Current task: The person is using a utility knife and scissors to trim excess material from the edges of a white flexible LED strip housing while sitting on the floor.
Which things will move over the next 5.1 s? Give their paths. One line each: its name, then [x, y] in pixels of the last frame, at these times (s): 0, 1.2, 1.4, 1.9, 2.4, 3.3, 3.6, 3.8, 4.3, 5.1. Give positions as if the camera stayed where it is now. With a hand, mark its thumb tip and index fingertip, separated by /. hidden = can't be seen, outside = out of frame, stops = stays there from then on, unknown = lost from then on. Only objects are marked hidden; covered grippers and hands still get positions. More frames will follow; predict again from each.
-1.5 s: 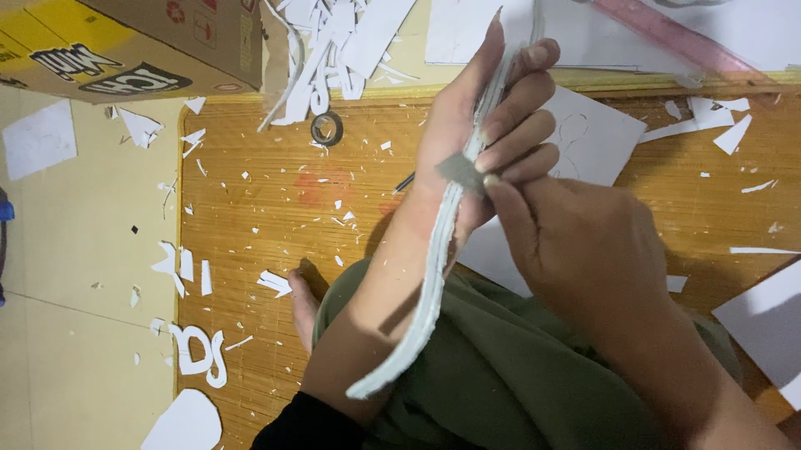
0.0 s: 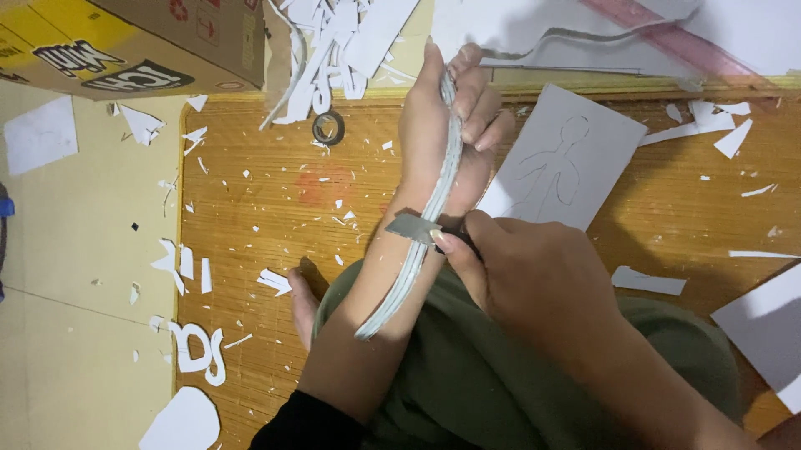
white flexible LED strip: [453, 138] [463, 146] [465, 149] [444, 160] [478, 149] [467, 139] [475, 152] [475, 156] [468, 175] [456, 161]
orange and black utility knife: [441, 236] [437, 229] [441, 227] [455, 320] [519, 235] [490, 194] [497, 195] [497, 199] [496, 206] [469, 241]
left hand: [425, 45]/[462, 59] [407, 48]/[462, 52] [402, 42]/[466, 57] [413, 25]/[437, 60] [455, 14]/[498, 44] [482, 23]/[486, 83] [490, 27]/[498, 84] [484, 26]/[505, 79] [509, 24]/[526, 104] [449, 16]/[452, 75]
right hand: [449, 240]/[482, 247] [455, 235]/[475, 258] [459, 234]/[477, 258] [441, 354]/[457, 316] [469, 264]/[468, 261] [495, 212]/[494, 212] [496, 213]/[501, 211] [492, 218]/[498, 214] [503, 222]/[512, 259] [451, 250]/[478, 250]

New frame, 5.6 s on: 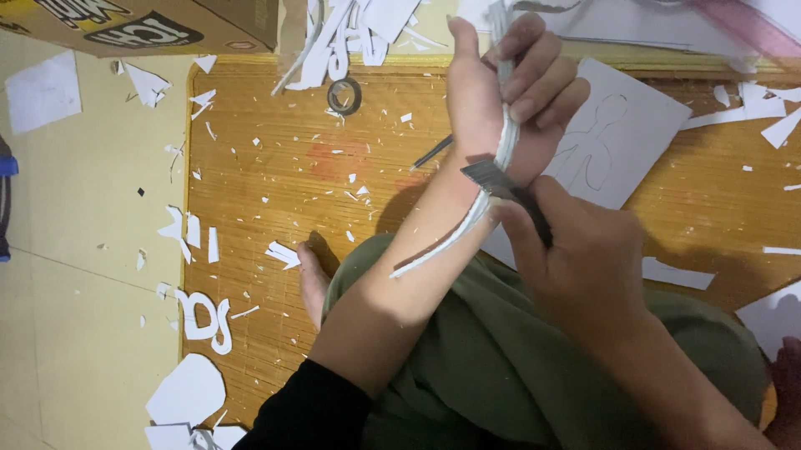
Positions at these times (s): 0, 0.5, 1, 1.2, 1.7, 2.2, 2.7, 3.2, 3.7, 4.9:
white flexible LED strip: [509, 131] [506, 131] [503, 127] [505, 125] [517, 125] [524, 89] [783, 61] [629, 25] [601, 26] [707, 52]
orange and black utility knife: [519, 198] [489, 219] [473, 229] [472, 227] [453, 251] [583, 238] outside [660, 176] [656, 161] [794, 121]
left hand: [446, 7]/[499, 56] [428, 15]/[477, 54] [410, 21]/[467, 51] [398, 20]/[467, 45] [408, 16]/[489, 31] outside/[537, 56] [777, 206]/[655, 285] outside/[640, 38] outside/[650, 8] [670, 53]/[664, 101]
right hand: [501, 206]/[521, 207] [480, 230]/[504, 238] [464, 236]/[503, 244] [464, 236]/[499, 249] [446, 266]/[485, 262] [582, 243]/[543, 219] [787, 93]/[721, 128] [579, 201]/[600, 224] [579, 176]/[614, 195] [730, 118]/[714, 64]

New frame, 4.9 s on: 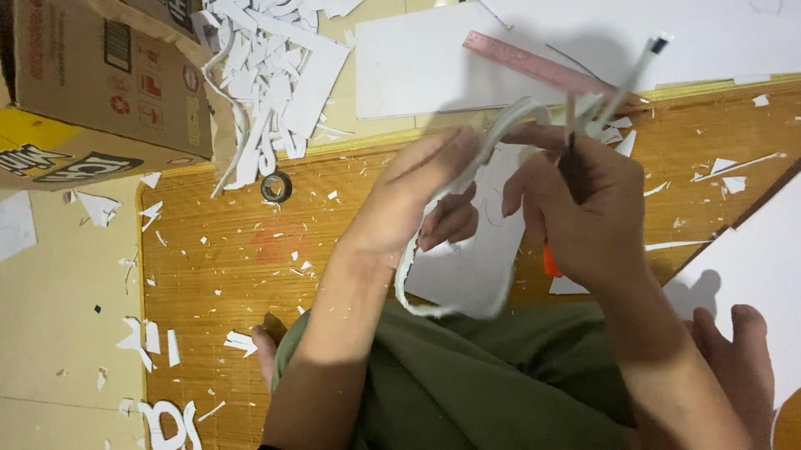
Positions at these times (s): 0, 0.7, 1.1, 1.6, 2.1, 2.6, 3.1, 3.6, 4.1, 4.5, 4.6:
white flexible LED strip: [494, 135] [500, 185] [500, 177] [494, 137] [375, 126] [343, 84] [398, 127] [438, 182] [357, 145] [377, 159] [386, 166]
orange and black utility knife: [569, 169] [533, 158] [526, 154] [545, 173] [478, 231] [456, 231] [559, 163] [639, 146] [552, 182] [453, 249] [463, 244]
left hand: [463, 143]/[475, 172] [491, 158]/[524, 189] [493, 152]/[515, 173] [468, 132]/[492, 164] [343, 120]/[396, 123] [367, 89]/[366, 137] [370, 115]/[377, 123] [424, 173]/[412, 159] [266, 117]/[308, 107] [244, 156]/[295, 117] [253, 162]/[313, 137]
right hand: [532, 172]/[510, 138] [540, 168]/[525, 185] [532, 163]/[520, 199] [512, 170]/[508, 169] [437, 249]/[425, 227] [441, 245]/[461, 259] [560, 151]/[561, 152] [610, 114]/[627, 133] [503, 184]/[536, 124] [451, 201]/[433, 242] [466, 190]/[441, 232]

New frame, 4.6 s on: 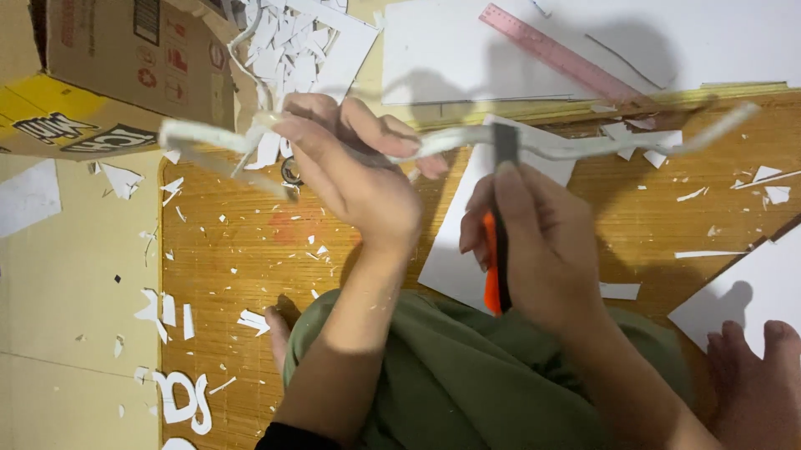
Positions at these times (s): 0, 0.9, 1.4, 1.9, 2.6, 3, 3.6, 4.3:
white flexible LED strip: [425, 143] [547, 105] [533, 160] [567, 152] [535, 156] [569, 141] [502, 163] [498, 177]
orange and black utility knife: [498, 231] [650, 200] [637, 197] [619, 208] [622, 192] [644, 181] [584, 175] [544, 177]
left hand: [287, 130]/[349, 107] [464, 87]/[535, 140] [500, 107]/[515, 84] [540, 155]/[530, 211] [522, 144]/[548, 173] [582, 170]/[553, 207] [497, 139]/[539, 134] [503, 131]/[525, 166]
right hand: [506, 174]/[474, 218] [692, 104]/[675, 115] [595, 153]/[597, 165] [611, 138]/[603, 163] [623, 129]/[563, 153] [596, 151]/[587, 155] [590, 142]/[573, 198] [550, 161]/[537, 216]

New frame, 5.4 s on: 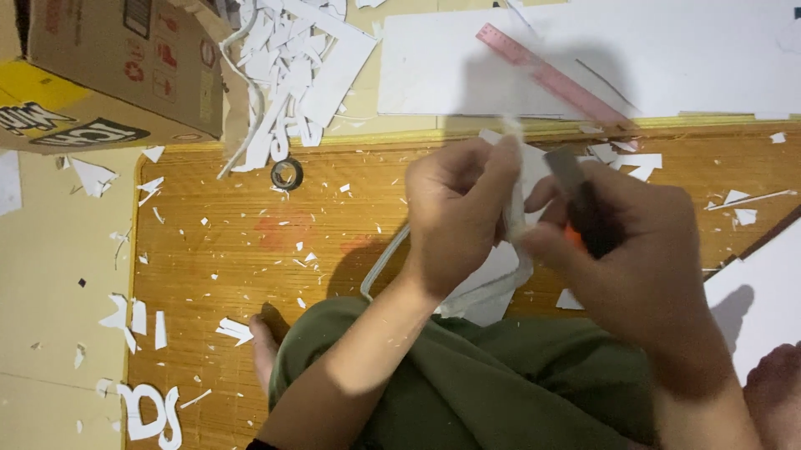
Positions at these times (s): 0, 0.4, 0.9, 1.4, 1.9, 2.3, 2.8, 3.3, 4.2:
white flexible LED strip: [514, 219] [518, 201] [519, 238] [485, 197] [488, 204] [490, 205] [472, 173] [410, 177] [463, 201]
orange and black utility knife: [583, 210] [572, 212] [557, 219] [582, 223] [539, 181] [528, 212] [532, 224] [505, 241] [487, 226]
left hand: [513, 152]/[513, 202] [505, 141]/[512, 181] [525, 141]/[528, 185] [498, 143]/[510, 166] [506, 145]/[509, 202] [496, 142]/[525, 169] [420, 81]/[494, 57] [391, 56]/[462, 33] [476, 93]/[499, 131]
right hand: [519, 237]/[534, 213] [523, 205]/[540, 198] [536, 219]/[545, 192] [602, 155]/[559, 228] [552, 184]/[539, 243] [533, 204]/[521, 246] [479, 249]/[508, 264] [452, 250]/[468, 252] [502, 238]/[486, 238]

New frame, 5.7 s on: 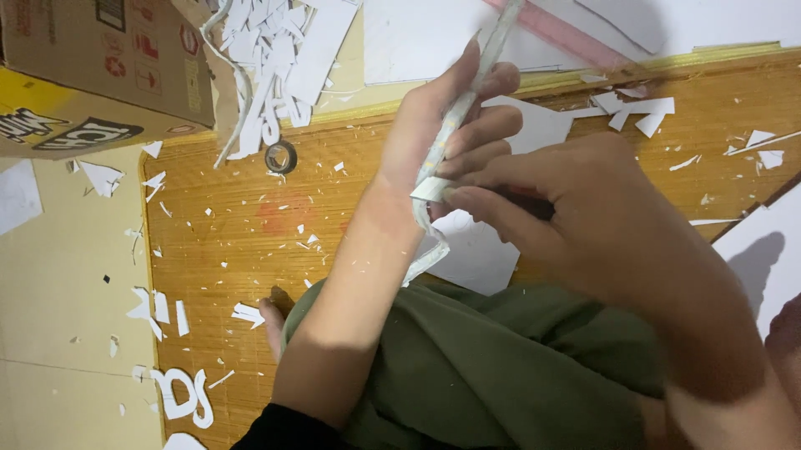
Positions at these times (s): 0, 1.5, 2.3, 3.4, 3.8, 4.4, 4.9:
white flexible LED strip: [433, 162] [420, 167] [425, 157] [424, 148] [426, 147] [378, 167] [385, 166]
orange and black utility knife: [507, 200] [517, 208] [493, 193] [489, 192] [491, 177] [586, 121] [483, 197]
left hand: [466, 50]/[480, 88] [388, 36]/[404, 74] [375, 37]/[410, 65] [349, 57]/[381, 74] [342, 56]/[380, 61] [381, 31]/[372, 50] [363, 10]/[404, 14]
right hand: [474, 210]/[461, 202] [451, 263]/[496, 236] [448, 212]/[468, 212] [469, 206]/[456, 185] [466, 196]/[467, 171] [527, 128]/[558, 162] [435, 231]/[439, 222]

